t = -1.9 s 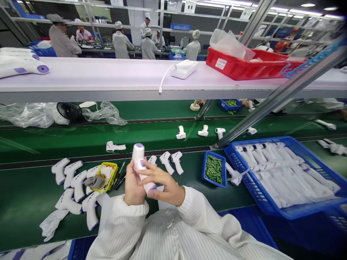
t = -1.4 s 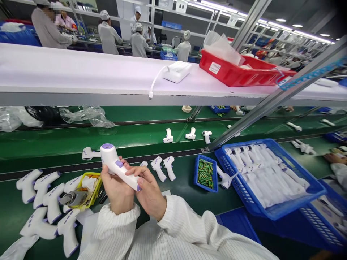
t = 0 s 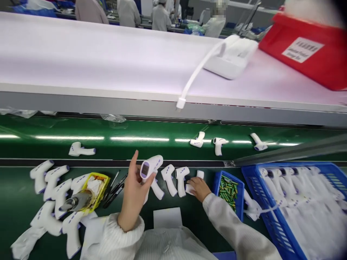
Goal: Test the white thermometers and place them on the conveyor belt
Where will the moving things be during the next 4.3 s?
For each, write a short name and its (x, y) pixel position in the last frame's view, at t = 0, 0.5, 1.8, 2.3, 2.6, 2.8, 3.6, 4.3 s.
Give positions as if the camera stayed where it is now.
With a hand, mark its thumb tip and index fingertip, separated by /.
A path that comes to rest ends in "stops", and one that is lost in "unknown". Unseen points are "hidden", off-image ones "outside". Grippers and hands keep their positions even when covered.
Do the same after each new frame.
white and purple thermometer: (151, 168) (140, 160) hidden hidden hidden hidden hidden hidden
white and purple thermometer: (195, 183) (197, 190) stops
white and purple thermometer: (198, 140) (192, 137) hidden hidden hidden hidden hidden (65, 241)
left hand: (154, 172)/(135, 152) (137, 154)/(138, 154) outside/(171, 240) outside outside outside (112, 214)/(124, 209) unknown
right hand: (192, 188)/(187, 181) (180, 144)/(180, 140) (188, 251)/(170, 222) outside/(162, 239) outside/(162, 234) outside/(161, 244) outside (124, 199)/(126, 189)

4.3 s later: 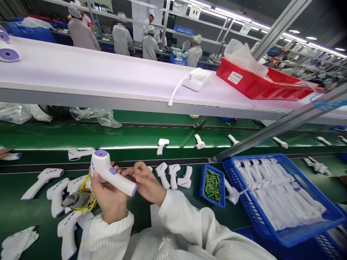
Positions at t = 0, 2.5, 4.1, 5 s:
white and purple thermometer: (111, 173) (50, 154) stops
white and purple thermometer: (162, 145) (147, 211) (135, 224) hidden

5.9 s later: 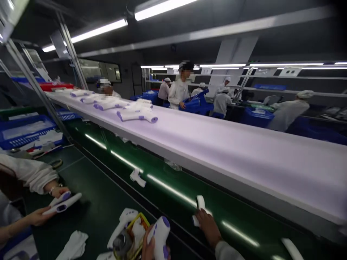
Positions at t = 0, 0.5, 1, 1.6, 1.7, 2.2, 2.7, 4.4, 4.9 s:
white and purple thermometer: hidden (183, 226) (194, 216) outside stops
white and purple thermometer: (202, 209) outside outside hidden hidden hidden hidden hidden hidden
right hand: (202, 221)/(194, 213) outside outside outside unknown

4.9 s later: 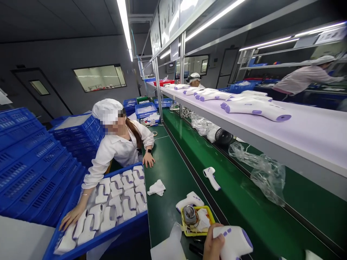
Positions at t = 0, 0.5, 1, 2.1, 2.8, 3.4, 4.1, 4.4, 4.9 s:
white and purple thermometer: hidden (232, 242) outside hidden hidden hidden hidden hidden hidden
white and purple thermometer: (313, 256) outside outside hidden hidden hidden outside outside outside

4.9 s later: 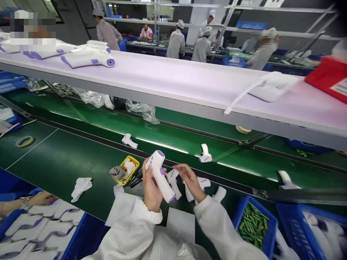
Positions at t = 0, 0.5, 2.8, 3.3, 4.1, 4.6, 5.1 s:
white and purple thermometer: (129, 141) (129, 141) (98, 151) (92, 158) stops
white and purple thermometer: (160, 175) (151, 175) (80, 157) stops
white and purple thermometer: (205, 154) (198, 148) hidden hidden outside outside outside
left hand: (152, 163)/(149, 157) (141, 163)/(138, 157) (100, 152)/(97, 150) (127, 198)/(130, 180) outside/(186, 212) outside/(191, 213) outside/(187, 205)
right hand: (182, 171)/(176, 167) (195, 156)/(189, 153) unknown

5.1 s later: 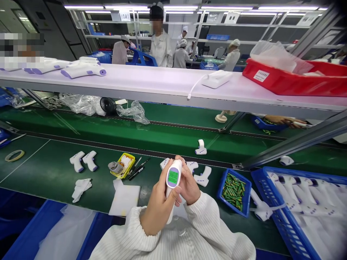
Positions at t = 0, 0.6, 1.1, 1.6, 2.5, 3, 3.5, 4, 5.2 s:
white and purple thermometer: (173, 177) (171, 170) (159, 165) (151, 144) (133, 149) (107, 168) (89, 175) (94, 175) (94, 175)
white and purple thermometer: (201, 147) (201, 147) (201, 147) (201, 147) (171, 142) (189, 171) (171, 178) (158, 175) (159, 179)
left hand: (178, 183)/(170, 161) (172, 178)/(170, 161) (152, 162)/(158, 161) (140, 148)/(143, 146) (132, 149)/(130, 147) (108, 166)/(104, 162) (99, 169)/(99, 168) (171, 183)/(168, 164) (172, 188)/(164, 163)
right hand: (180, 165)/(176, 162) (176, 170)/(176, 159) (163, 193)/(156, 187) (162, 159)/(164, 160) (173, 143)/(174, 140) (196, 161)/(191, 159) (180, 169)/(181, 164) (173, 166)/(169, 161) (170, 170)/(168, 163)

